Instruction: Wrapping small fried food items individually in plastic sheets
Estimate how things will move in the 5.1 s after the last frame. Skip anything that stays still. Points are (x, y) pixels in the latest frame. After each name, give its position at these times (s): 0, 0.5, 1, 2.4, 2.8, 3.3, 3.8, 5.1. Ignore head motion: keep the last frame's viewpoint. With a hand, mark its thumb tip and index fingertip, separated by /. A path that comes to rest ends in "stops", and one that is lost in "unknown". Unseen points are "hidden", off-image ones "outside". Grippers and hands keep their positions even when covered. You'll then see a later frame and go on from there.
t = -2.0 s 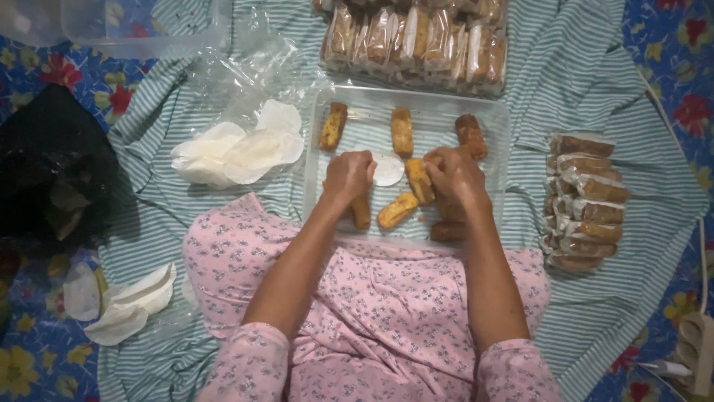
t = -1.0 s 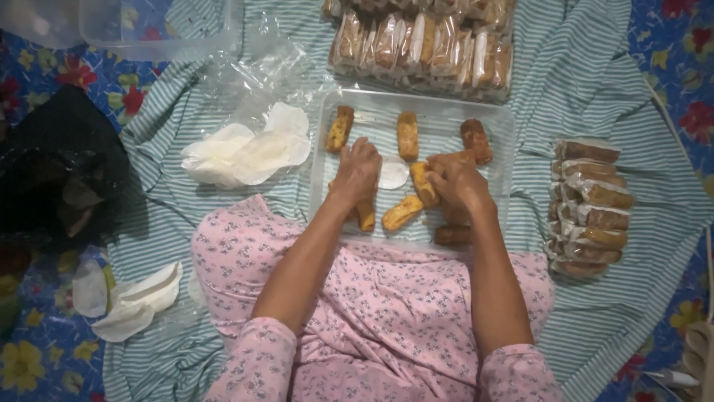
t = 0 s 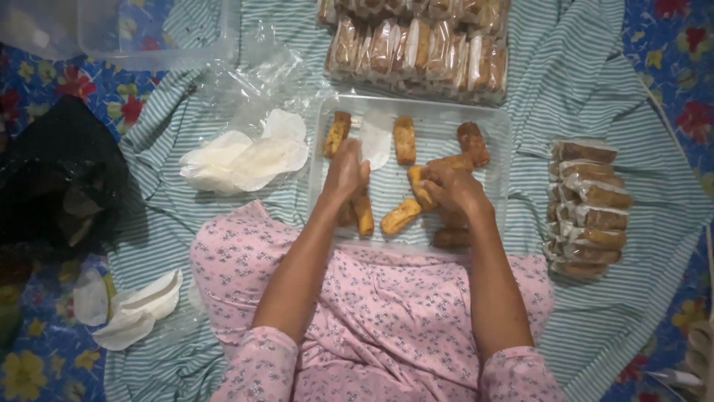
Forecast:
white oval paper liner: (375, 142) (379, 138) (376, 145) (394, 181) (390, 184) (401, 184) stops
golden fried roll: (400, 216) (400, 216) (400, 216) (400, 216) (400, 216) (404, 214) (406, 213) (383, 167)
left hand: (367, 161)/(360, 140) (369, 161)/(363, 146) (373, 160)/(368, 159) (371, 164)/(381, 146) (366, 165)/(373, 146) (411, 219)/(395, 201) (408, 232)/(400, 213) (386, 185)/(374, 167)
right hand: (417, 183)/(422, 175) (420, 178)/(423, 171) (426, 179)/(430, 163) (420, 181)/(425, 170) (420, 184)/(426, 177) (419, 190)/(426, 180) (422, 188)/(427, 178) (418, 188)/(420, 176)

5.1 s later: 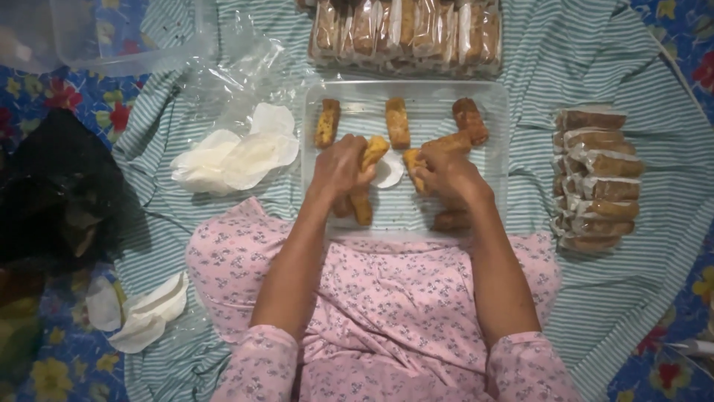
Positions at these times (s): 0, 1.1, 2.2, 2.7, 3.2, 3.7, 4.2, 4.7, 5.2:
white oval paper liner: (386, 171) (386, 171) (374, 179) (374, 180) (382, 180) (385, 181) (385, 181) (392, 157) (412, 167)
golden fried roll: (373, 152) (377, 166) (374, 166) (375, 167) (382, 171) (382, 169) (383, 169) (384, 152) (407, 161)
left hand: (378, 171)/(364, 153) (366, 175)/(377, 142) (354, 168)/(356, 151) (359, 162)/(354, 149) (372, 199)/(389, 155) (374, 187)/(383, 168) (371, 179)/(375, 168) (383, 169)/(379, 147) (410, 184)/(401, 160)
right hand: (411, 171)/(413, 158) (399, 184)/(399, 172) (395, 189)/(395, 179) (394, 188)/(395, 178) (401, 182)/(402, 171) (402, 179)/(407, 174) (402, 174)/(407, 161) (404, 168)/(405, 153) (430, 153)/(403, 143)

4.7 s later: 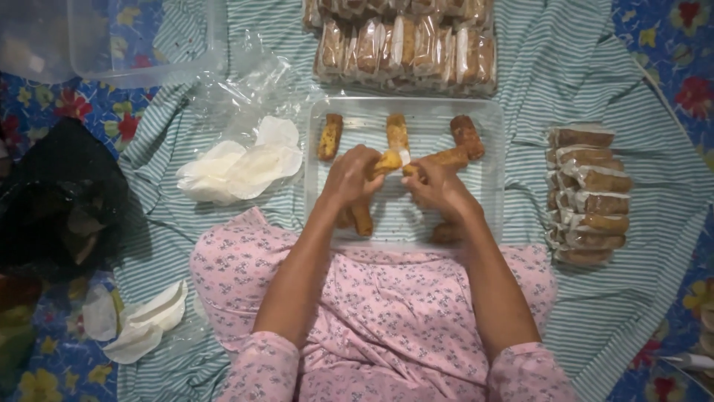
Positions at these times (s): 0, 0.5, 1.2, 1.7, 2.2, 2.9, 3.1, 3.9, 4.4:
white oval paper liner: (402, 160) (423, 163) (414, 149) (412, 149) (412, 162) (417, 156) (414, 156) (411, 147) (410, 147)
golden fried roll: (386, 163) (409, 172) (407, 162) (411, 160) (416, 169) (411, 165) (410, 164) (397, 162) (395, 160)
left hand: (384, 180)/(380, 159) (411, 194)/(403, 171) (397, 187)/(397, 170) (403, 184)/(402, 175) (422, 196)/(406, 160) (406, 185)/(404, 165) (405, 186)/(403, 164) (399, 180)/(389, 157) (398, 180)/(388, 155)
right hand: (406, 179)/(406, 164) (431, 164)/(405, 155) (429, 154)/(401, 144) (437, 150)/(404, 143) (409, 162)/(414, 148) (440, 144)/(402, 141) (441, 142)/(403, 139) (418, 158)/(414, 138) (404, 166)/(409, 141)

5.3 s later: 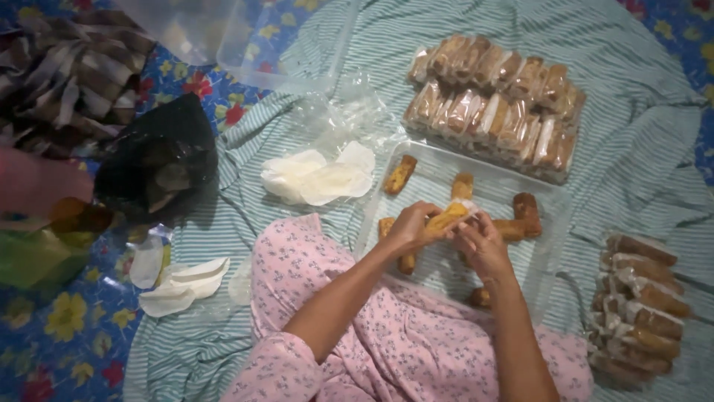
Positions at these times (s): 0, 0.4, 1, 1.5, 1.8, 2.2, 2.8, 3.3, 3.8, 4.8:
white oval paper liner: (461, 210) (451, 202) (441, 197) (435, 216) stops
golden fried roll: (443, 221) (439, 213) stops
left hand: (449, 236)/(447, 214) (441, 224)/(435, 211) (440, 223)/(428, 205) (427, 213)/(416, 199) (382, 202)/(384, 194) (385, 216)/(388, 202) (387, 222)/(387, 216) (387, 226)/(387, 220) stops
right hand: (458, 224)/(467, 208) (473, 218)/(482, 203) (518, 296)/(526, 268) outside outside outside outside outside outside outside

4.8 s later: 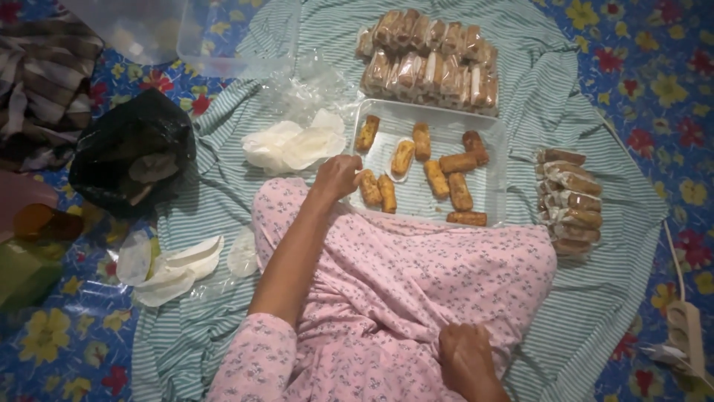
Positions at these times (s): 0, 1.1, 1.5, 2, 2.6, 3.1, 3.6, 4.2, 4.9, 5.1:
white oval paper liner: hidden hidden hidden hidden hidden hidden hidden hidden (341, 125) (398, 150)
cream oval paper liner: hidden hidden hidden hidden hidden hidden hidden hidden (342, 137) (396, 167)
left hand: (362, 173)/(357, 169) (379, 184)/(378, 170) (361, 183)/(378, 172) (370, 184)/(364, 187) (355, 154)/(354, 148) (295, 140)/(291, 134) (290, 142)/(290, 140) (292, 142)/(292, 137) (334, 127)/(330, 124) (382, 164)/(382, 157)
right hand: (452, 351)/(445, 341) (435, 344)/(437, 348) (427, 295)/(416, 280) (486, 194)/(547, 148) (439, 210)/(439, 193) (450, 199)/(452, 187) (451, 200)/(452, 187) (449, 199)/(450, 186) stops

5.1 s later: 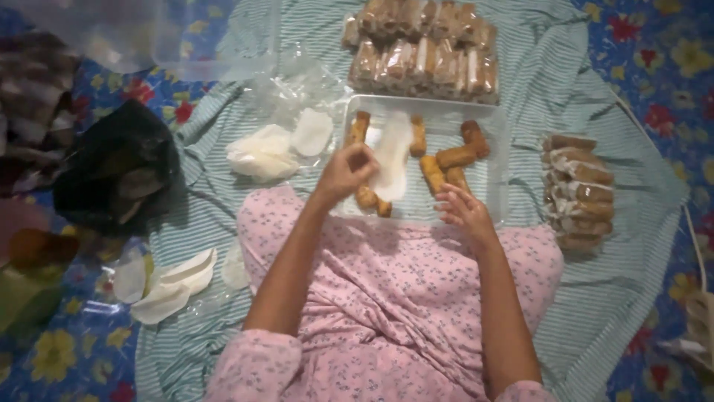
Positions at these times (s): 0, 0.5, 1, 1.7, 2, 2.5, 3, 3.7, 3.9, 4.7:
white oval paper liner: (392, 151) (429, 193) (428, 198) (426, 208) (426, 207) (426, 209) (442, 197) stops
cream oval paper liner: (390, 170) (419, 213) (416, 217) (414, 222) (414, 220) (412, 222) (409, 214) (317, 151) (280, 152) (265, 164)
left hand: (375, 167)/(375, 159) (406, 206)/(403, 200) (408, 193)/(407, 193) (410, 196)/(410, 200) (408, 195)/(409, 199) (407, 196)/(406, 201) (403, 188)/(405, 194) (309, 128)/(308, 129) (265, 133)/(255, 123) (429, 194)/(426, 180)
right hand: (450, 194)/(445, 184) (449, 196)/(447, 188) (443, 198)/(446, 194) (447, 195)/(449, 192) (449, 192)/(448, 190) (447, 195)/(449, 194) (456, 193)/(458, 189) (466, 191)/(469, 188) stops

